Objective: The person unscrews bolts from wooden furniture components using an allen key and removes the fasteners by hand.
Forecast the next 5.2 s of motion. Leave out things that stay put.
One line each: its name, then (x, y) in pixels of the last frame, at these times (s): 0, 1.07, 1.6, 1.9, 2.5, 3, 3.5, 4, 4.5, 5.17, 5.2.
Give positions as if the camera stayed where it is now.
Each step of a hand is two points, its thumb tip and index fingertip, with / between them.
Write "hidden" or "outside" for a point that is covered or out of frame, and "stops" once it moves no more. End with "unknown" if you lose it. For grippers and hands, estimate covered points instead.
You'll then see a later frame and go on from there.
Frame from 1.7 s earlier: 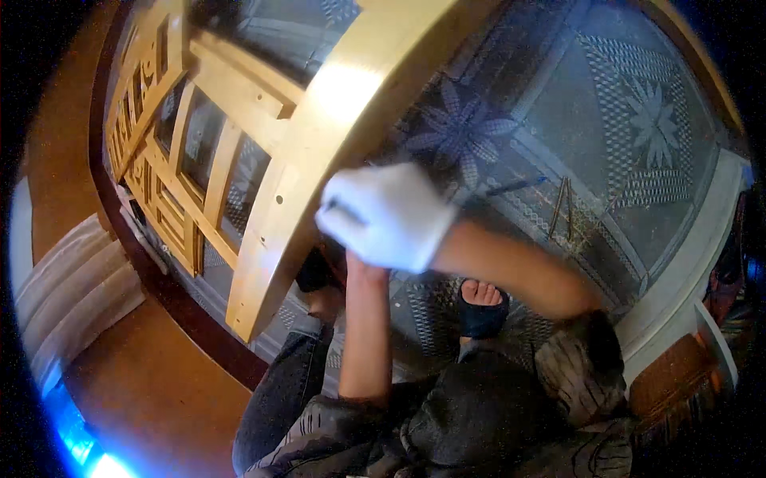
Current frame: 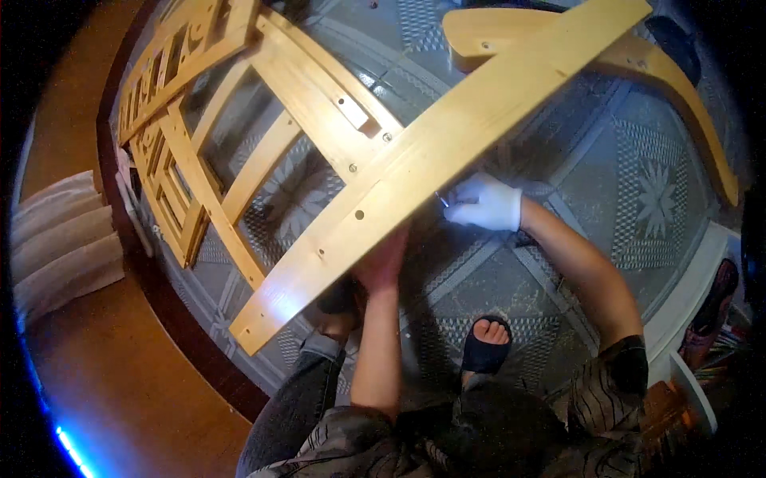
metal allen key: (442, 200) hidden (448, 209) (437, 214) (448, 222) (454, 189) (492, 141) (510, 117) stops
left hand: (380, 226)/(367, 207) (344, 221)/(363, 201) (346, 206)/(370, 190) (348, 207)/(372, 193) (353, 210)/(374, 195) (349, 196)/(369, 180) (378, 155)/(397, 142) (407, 134)/(425, 124) (421, 122)/(440, 113) (435, 117)/(454, 110) (435, 118)/(454, 110)
right hand: (448, 216)/(460, 213) (491, 215)/(499, 219) (384, 257)/(399, 251) (380, 265)/(393, 257) (420, 238)/(430, 219) (451, 201)/(454, 182) (511, 136)/(507, 129) (528, 108)/(524, 103) (525, 97)/(524, 94) (577, 48)/(555, 62) (576, 49)/(554, 64)

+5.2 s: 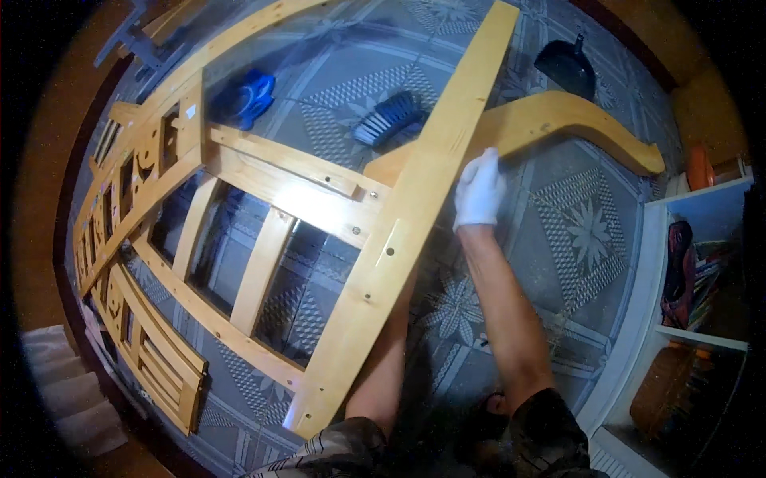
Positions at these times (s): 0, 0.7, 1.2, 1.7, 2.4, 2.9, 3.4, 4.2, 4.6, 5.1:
metal allen key: (436, 231) (434, 238) (430, 227) (433, 227) (448, 220) (437, 239) (436, 233) (454, 229) (459, 226) (451, 231)
left hand: (373, 250)/(388, 234) (373, 261)/(388, 247) (371, 260)/(381, 260) (376, 268)/(389, 255) (383, 273)/(391, 259) (379, 277)/(385, 261) (362, 267)/(383, 252) (371, 270)/(383, 254) (376, 271)/(385, 254) (385, 259)/(401, 244)
right hand: (487, 156)/(468, 183) (419, 261)/(425, 252) (425, 245)/(428, 240) (430, 244)/(430, 239) (468, 200)/(466, 200) (419, 276)/(420, 275) (427, 262)/(428, 261) (485, 225)/(475, 230) (490, 225)/(480, 229) (482, 233)/(473, 235)

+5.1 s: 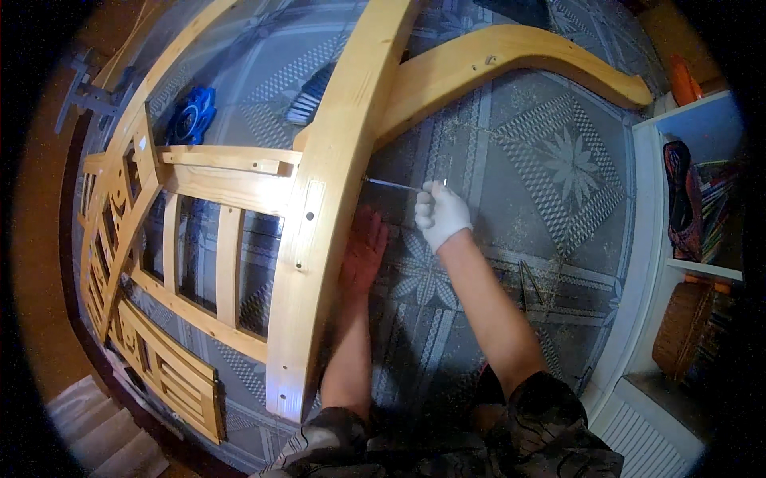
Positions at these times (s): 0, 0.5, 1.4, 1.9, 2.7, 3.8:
metal bolt: (365, 179) (367, 178) (371, 179) (380, 178) stops
left hand: (349, 230)/(359, 211) (391, 177)/(401, 172) stops
right hand: (437, 181)/(428, 186) (429, 175)/(420, 187) (442, 176)/(441, 208) (437, 203)/(446, 203) (447, 194)/(442, 197) (442, 187)/(452, 209)

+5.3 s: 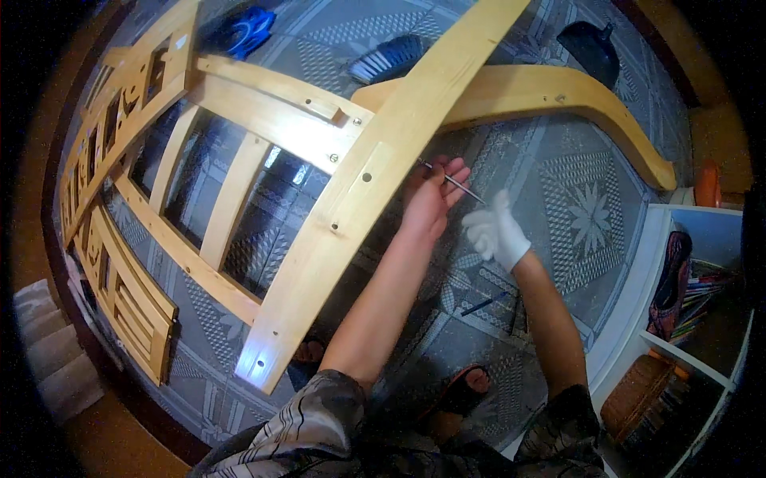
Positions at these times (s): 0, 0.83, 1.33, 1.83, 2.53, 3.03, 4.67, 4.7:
left hand: (437, 165)/(445, 158) (440, 165)/(444, 156) (438, 163)/(443, 155) (436, 162)/(443, 155) (439, 161)/(445, 153) (430, 159)/(439, 157) (421, 164)/(435, 155) (419, 164)/(434, 158)
right hand: (482, 198)/(476, 217) (484, 198)/(485, 217) (492, 195)/(484, 224) (488, 197)/(486, 215) (485, 197)/(486, 218) (483, 208)/(493, 207) (435, 156)/(437, 157) (431, 155)/(430, 160)

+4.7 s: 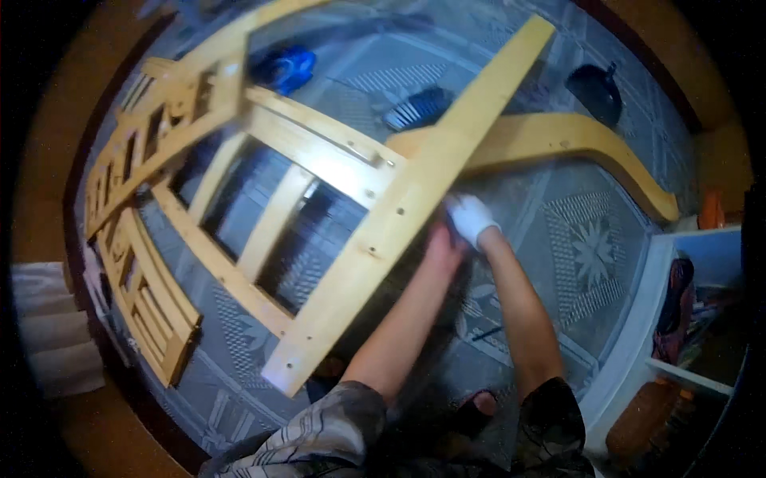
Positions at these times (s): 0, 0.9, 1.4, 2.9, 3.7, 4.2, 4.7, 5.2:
left hand: (440, 204)/(453, 199) (459, 204)/(460, 209) (431, 202)/(431, 201) (429, 198)/(437, 194) (412, 201)/(420, 201) (423, 197)/(428, 197) (417, 199)/(424, 197) (416, 197)/(423, 197)
right hand: (451, 196)/(450, 201) (467, 199)/(472, 198) (447, 207)/(445, 214) (443, 192)/(445, 195) (454, 202)/(450, 206) (451, 203)/(449, 206) stops

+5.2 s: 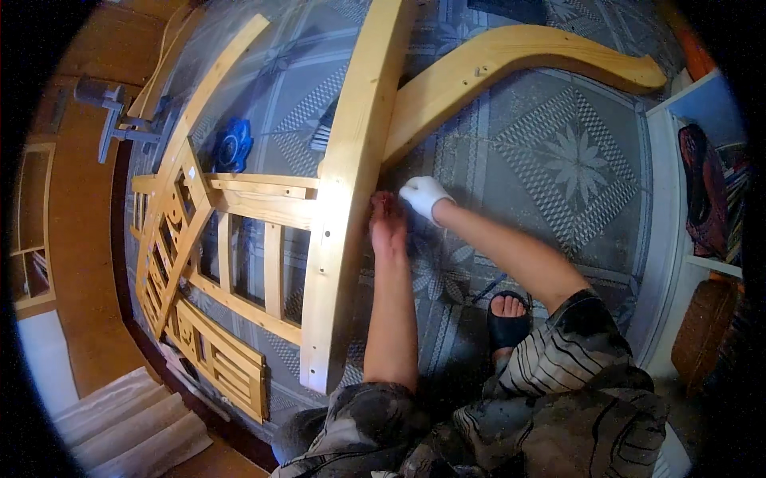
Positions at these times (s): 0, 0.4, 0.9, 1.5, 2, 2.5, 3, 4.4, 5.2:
left hand: (371, 197)/(377, 194) (373, 198)/(379, 193) (373, 198)/(379, 191) (372, 194)/(382, 190) (373, 197)/(381, 192) (374, 196)/(382, 189) (375, 198)/(382, 191) (371, 200)/(379, 192) (390, 200)/(393, 192)
right hand: (400, 190)/(402, 193) (400, 191)/(404, 195) (385, 194)/(390, 211) (378, 192)/(384, 199) (379, 195)/(385, 200) (380, 196)/(388, 193) (381, 198)/(387, 197) (380, 196)/(385, 209) (389, 200)/(397, 202)

